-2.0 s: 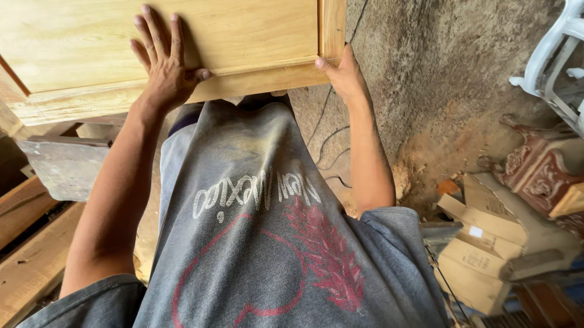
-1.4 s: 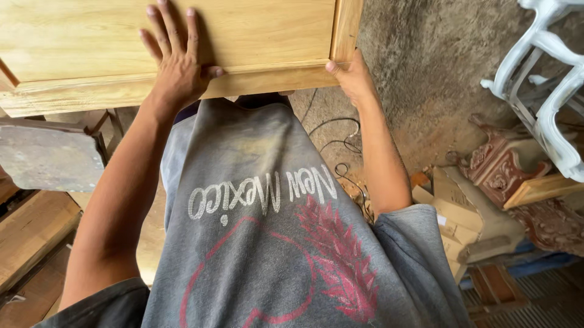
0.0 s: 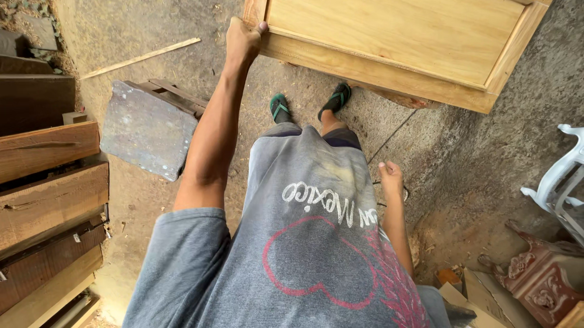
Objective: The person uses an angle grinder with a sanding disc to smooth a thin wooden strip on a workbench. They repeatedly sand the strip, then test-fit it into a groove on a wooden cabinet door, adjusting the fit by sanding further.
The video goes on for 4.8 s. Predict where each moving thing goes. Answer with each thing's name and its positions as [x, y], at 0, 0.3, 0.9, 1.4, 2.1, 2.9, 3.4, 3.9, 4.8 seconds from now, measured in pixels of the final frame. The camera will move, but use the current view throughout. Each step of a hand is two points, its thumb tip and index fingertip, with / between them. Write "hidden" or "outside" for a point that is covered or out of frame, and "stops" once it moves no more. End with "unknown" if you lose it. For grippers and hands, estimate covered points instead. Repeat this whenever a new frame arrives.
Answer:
light wooden cabinet door: [388, 32] [380, 33] [378, 23] [380, 20] [361, 21] outside hidden hidden hidden
left hand: [268, 24]/[249, 29] [264, 28]/[250, 34] [254, 28]/[238, 25] [266, 23]/[246, 15] [263, 25]/[248, 15] [346, 46]/[350, 25] [333, 231]/[337, 230] [320, 290]/[324, 285] outside
right hand: [380, 160]/[388, 157] [398, 149]/[415, 144] [388, 100]/[411, 71] [367, 86]/[392, 57] [383, 82]/[395, 57] [317, 208]/[317, 218] [238, 284]/[230, 282] [201, 254]/[197, 238] [135, 316]/[133, 303]

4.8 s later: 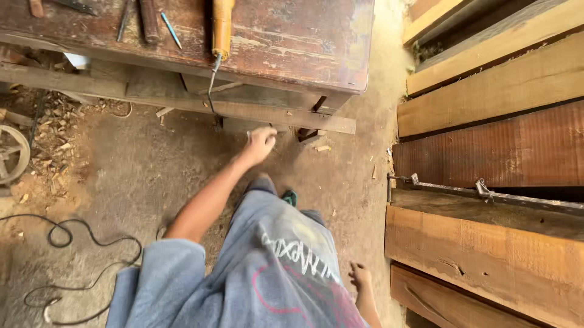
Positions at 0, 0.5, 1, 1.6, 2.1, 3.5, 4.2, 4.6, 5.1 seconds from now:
thin wooden strip: hidden hidden hidden [339, 67] [329, 63] [328, 60] [328, 60] [328, 60] [342, 74]
yellow angle grinder with sanding disc: [223, 16] [223, 16] [223, 16] [223, 16] [223, 16] [369, 83] [442, 122] [395, 124] [383, 126]
left hand: [272, 134]/[274, 128] outside unknown
right hand: [344, 250]/[349, 254] [366, 192]/[368, 200] [375, 175]/[377, 184] [390, 165]/[392, 168] [387, 184]/[388, 189] [371, 101]/[359, 91] [429, 122]/[423, 119] [377, 133]/[377, 133] [364, 137]/[368, 137]

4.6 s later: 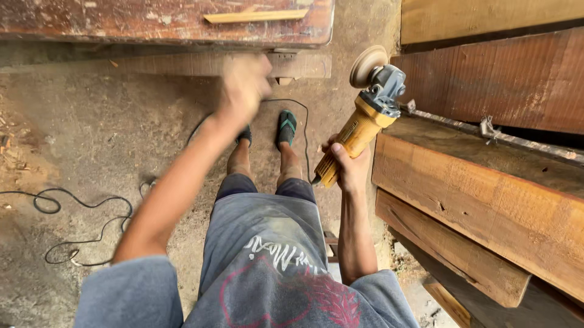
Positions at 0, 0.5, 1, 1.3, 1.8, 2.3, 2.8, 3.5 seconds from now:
thin wooden strip: [255, 16] [285, 34] [287, 32] stops
yellow angle grinder with sanding disc: [365, 123] [349, 127] [332, 117] [317, 112] [300, 109] [324, 108] [311, 111] [323, 110]
left hand: [268, 83]/[272, 72] [261, 34]/[268, 28] [253, 30]/[261, 23] [252, 34]/[260, 23] stops
right hand: [336, 145]/[339, 136] [318, 150]/[326, 142] [304, 138]/[322, 126] [293, 132]/[313, 122] [277, 124]/[300, 110] [295, 122]/[316, 114] [288, 124]/[311, 114] [297, 120]/[319, 113]

